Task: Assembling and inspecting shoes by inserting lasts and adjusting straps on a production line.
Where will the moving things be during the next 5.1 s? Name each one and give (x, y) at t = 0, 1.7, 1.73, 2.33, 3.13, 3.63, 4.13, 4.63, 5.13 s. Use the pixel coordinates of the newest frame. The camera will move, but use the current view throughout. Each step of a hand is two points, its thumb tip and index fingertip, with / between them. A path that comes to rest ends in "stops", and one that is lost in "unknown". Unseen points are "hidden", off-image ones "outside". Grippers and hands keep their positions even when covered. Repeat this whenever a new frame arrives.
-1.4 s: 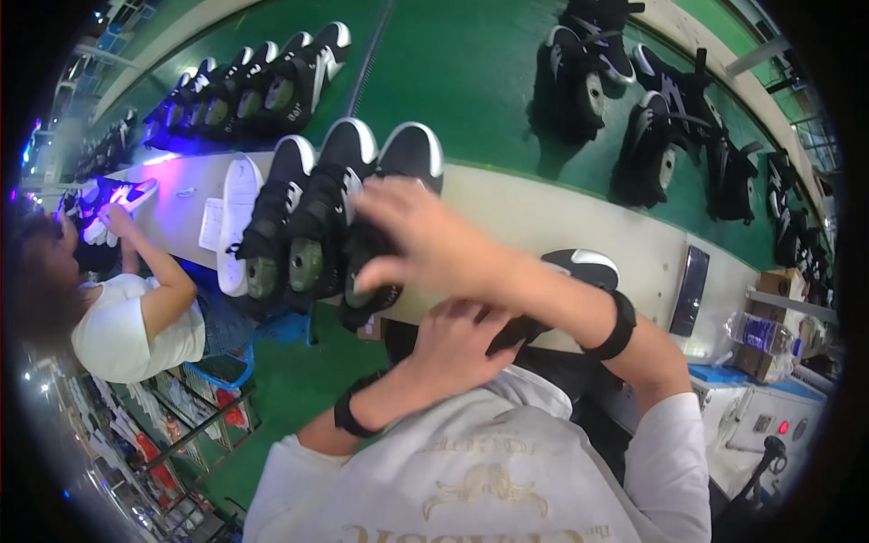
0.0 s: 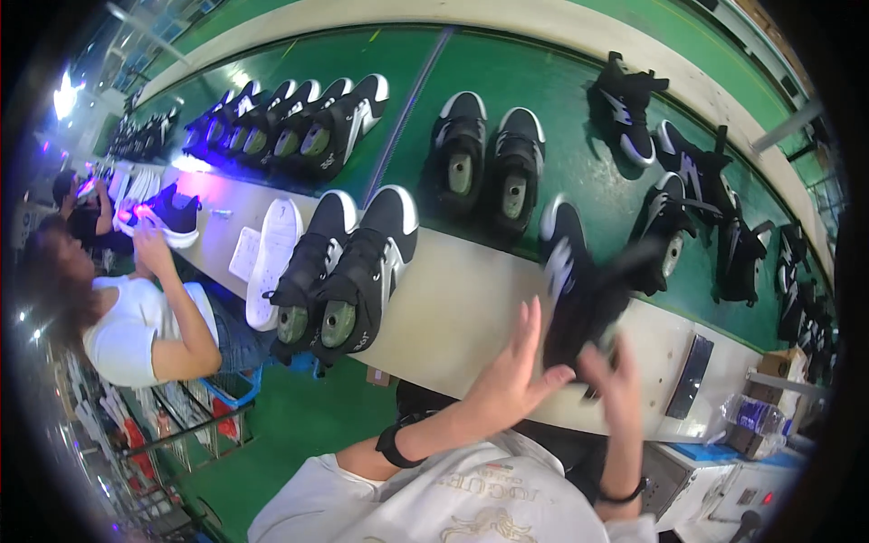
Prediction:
black and silver shoe upper on last: (577, 288) (555, 347) (559, 342) (507, 325) (432, 306) stops
black and silver shoe upper on last: (625, 109) (625, 109) (625, 109) (625, 109) (591, 79) (602, 97) (565, 339) (562, 385) (559, 386)
left hand: (562, 371)/(534, 300) (534, 410)/(562, 383) (532, 410)/(559, 382) (465, 302)/(453, 285) (475, 396)/(488, 384) unknown
right hand: (582, 354)/(600, 317) (570, 388)/(569, 374) (575, 386)/(572, 373) (485, 328)/(484, 318) (572, 116)/(602, 110) (572, 102)/(588, 109) (585, 409)/(593, 350) (580, 405)/(574, 362) (564, 425)/(555, 376)

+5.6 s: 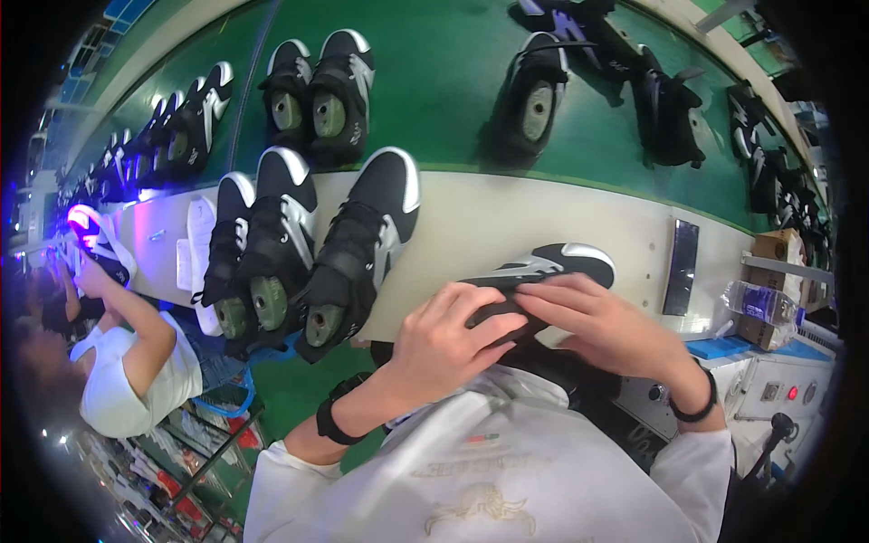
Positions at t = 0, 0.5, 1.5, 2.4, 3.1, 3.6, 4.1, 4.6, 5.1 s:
black and silver shoe upper on last: (523, 292) (525, 304) (515, 304) (506, 160) (383, 64) stops
black and silver shoe upper on last: (531, 99) (531, 99) (531, 99) (575, 110) (561, 221) (518, 283) (537, 286) (540, 274) (515, 278)
left hand: (503, 343)/(519, 320) (504, 340)/(515, 327) (428, 234)/(431, 159) (507, 227)/(466, 169) (567, 312)/(509, 234) (519, 354)/(483, 275) (485, 327)/(505, 301) (502, 358)/(529, 327) (497, 344)/(498, 337)
right hand: (560, 343)/(529, 307) (508, 282)/(515, 278) (571, 215)/(571, 202) (602, 148)/(605, 105) (564, 300)/(577, 256) (486, 344)/(485, 319) (539, 333)/(555, 301) (563, 336)/(544, 325) (527, 346)/(529, 375)

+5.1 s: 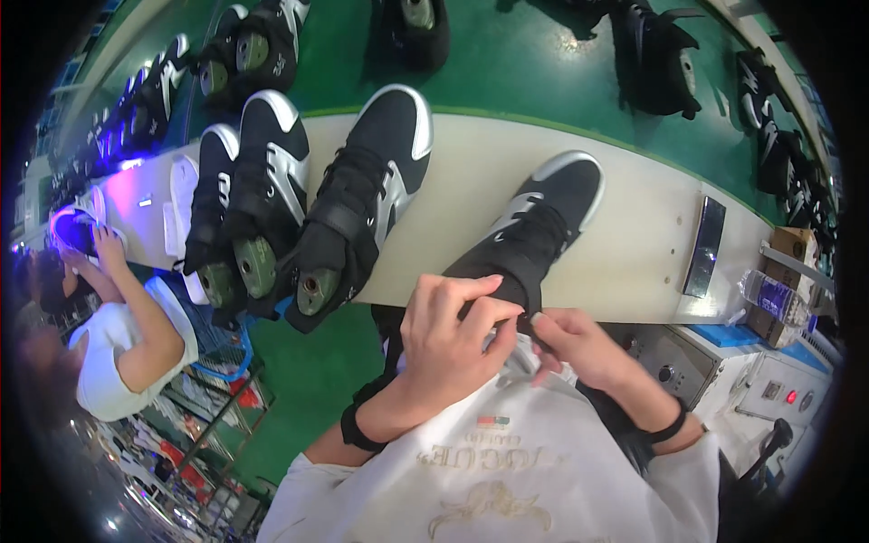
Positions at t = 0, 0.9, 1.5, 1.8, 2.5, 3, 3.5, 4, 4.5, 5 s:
black and silver shoe upper on last: (523, 247) outside stops
black and silver shoe upper on last: (570, 11) (570, 11) outside (540, 185) (537, 266) (543, 245) (546, 240) (536, 238) (546, 234) (539, 246)
left hand: (498, 314)/(500, 307) (462, 270)/(479, 263) (463, 269)/(477, 262) (530, 303)/(495, 229) (528, 337)/(511, 255) (540, 295)/(531, 209) (486, 275)/(518, 240) (523, 328)/(569, 300) (496, 296)/(509, 266) (502, 299)/(517, 275)
right hand: (531, 316)/(533, 348) outside outside/(567, 10) (560, 278)/(576, 268) (502, 346)/(501, 265) (548, 293)/(576, 233) (545, 314)/(549, 302) (569, 310)/(563, 295) (566, 308)/(553, 252) (481, 231)/(504, 221)

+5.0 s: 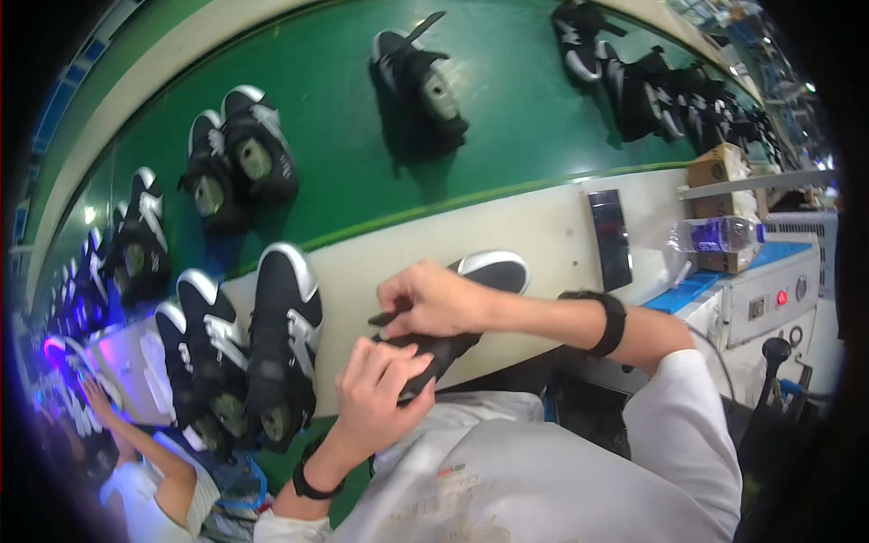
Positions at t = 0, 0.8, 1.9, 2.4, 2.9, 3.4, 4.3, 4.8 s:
black and silver shoe upper on last: (441, 326) (435, 282) (299, 152) stops
black and silver shoe upper on last: (421, 92) (421, 92) (397, 326) (415, 315) (428, 316) (438, 309) (437, 304) (450, 279)
left hand: (425, 381)/(424, 362) (446, 373)/(444, 354) (470, 343)/(403, 287) (480, 332)/(420, 286) (405, 352)/(409, 324) (393, 356)/(397, 333) (421, 373)/(420, 374) (442, 359)/(447, 341)
right hand: (389, 333)/(405, 317) (453, 338)/(463, 282) (466, 335)/(451, 302) (453, 332)/(447, 323) (465, 346)/(460, 321) (451, 351)/(450, 342) (449, 368)/(452, 401) (473, 356)/(512, 284)

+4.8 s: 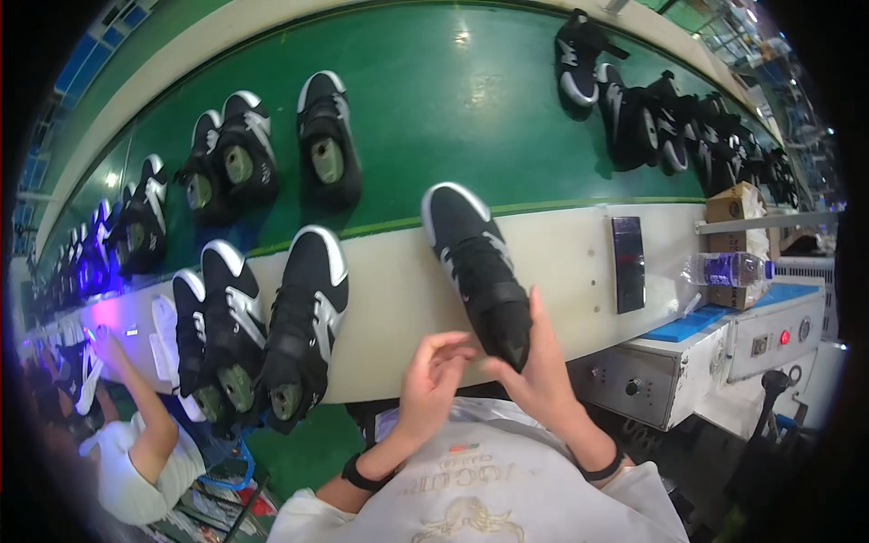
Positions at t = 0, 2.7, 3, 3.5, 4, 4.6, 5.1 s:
black and silver shoe upper on last: (481, 276) (343, 137) stops
black and silver shoe upper on last: (627, 119) (450, 329) (449, 343) (451, 333) (452, 339) (443, 321) (472, 303)
left hand: (458, 357)/(464, 340) (412, 326)/(412, 309) (464, 404)/(465, 381) (462, 392)/(473, 368) (468, 404)/(482, 388) (448, 334)/(430, 301) (408, 293)/(407, 288)
right hand: (489, 358)/(535, 291) (453, 385)/(446, 333) (500, 365)/(458, 314) (502, 349)/(456, 305) (486, 344)/(452, 314) (479, 276)/(457, 263) (425, 353)/(417, 331)

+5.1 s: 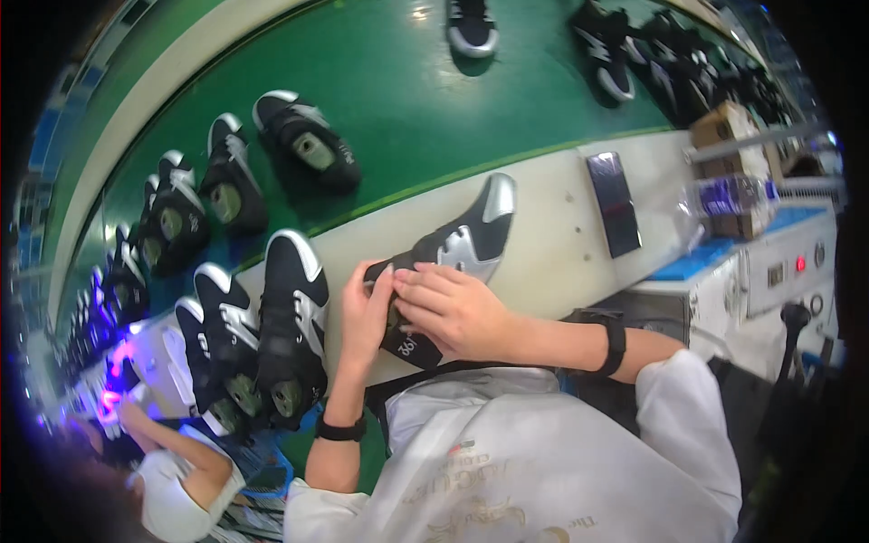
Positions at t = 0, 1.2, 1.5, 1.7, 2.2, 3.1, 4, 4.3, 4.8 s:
black and silver shoe upper on last: (441, 269) (583, 216) stops
black and silver shoe upper on last: (471, 22) (471, 22) (451, 5) (415, 4) (408, 292) (420, 330) (419, 336) (404, 360) (451, 323)
left hand: (391, 272)/(391, 268) (480, 346)/(442, 293) (446, 363)/(416, 320) (446, 364)/(419, 319) (425, 347)/(402, 307) (444, 407)/(426, 363) (422, 369)/(408, 369) (429, 375)/(418, 374) (444, 385)/(430, 371)
right hand: (413, 327)/(401, 307) (440, 46)/(476, 40) (439, 43)/(484, 31) (431, 40)/(443, 51) (505, 242)/(439, 248) (472, 351)/(423, 340) (513, 358)/(485, 354) (404, 348)/(408, 331) (384, 340)/(383, 332)

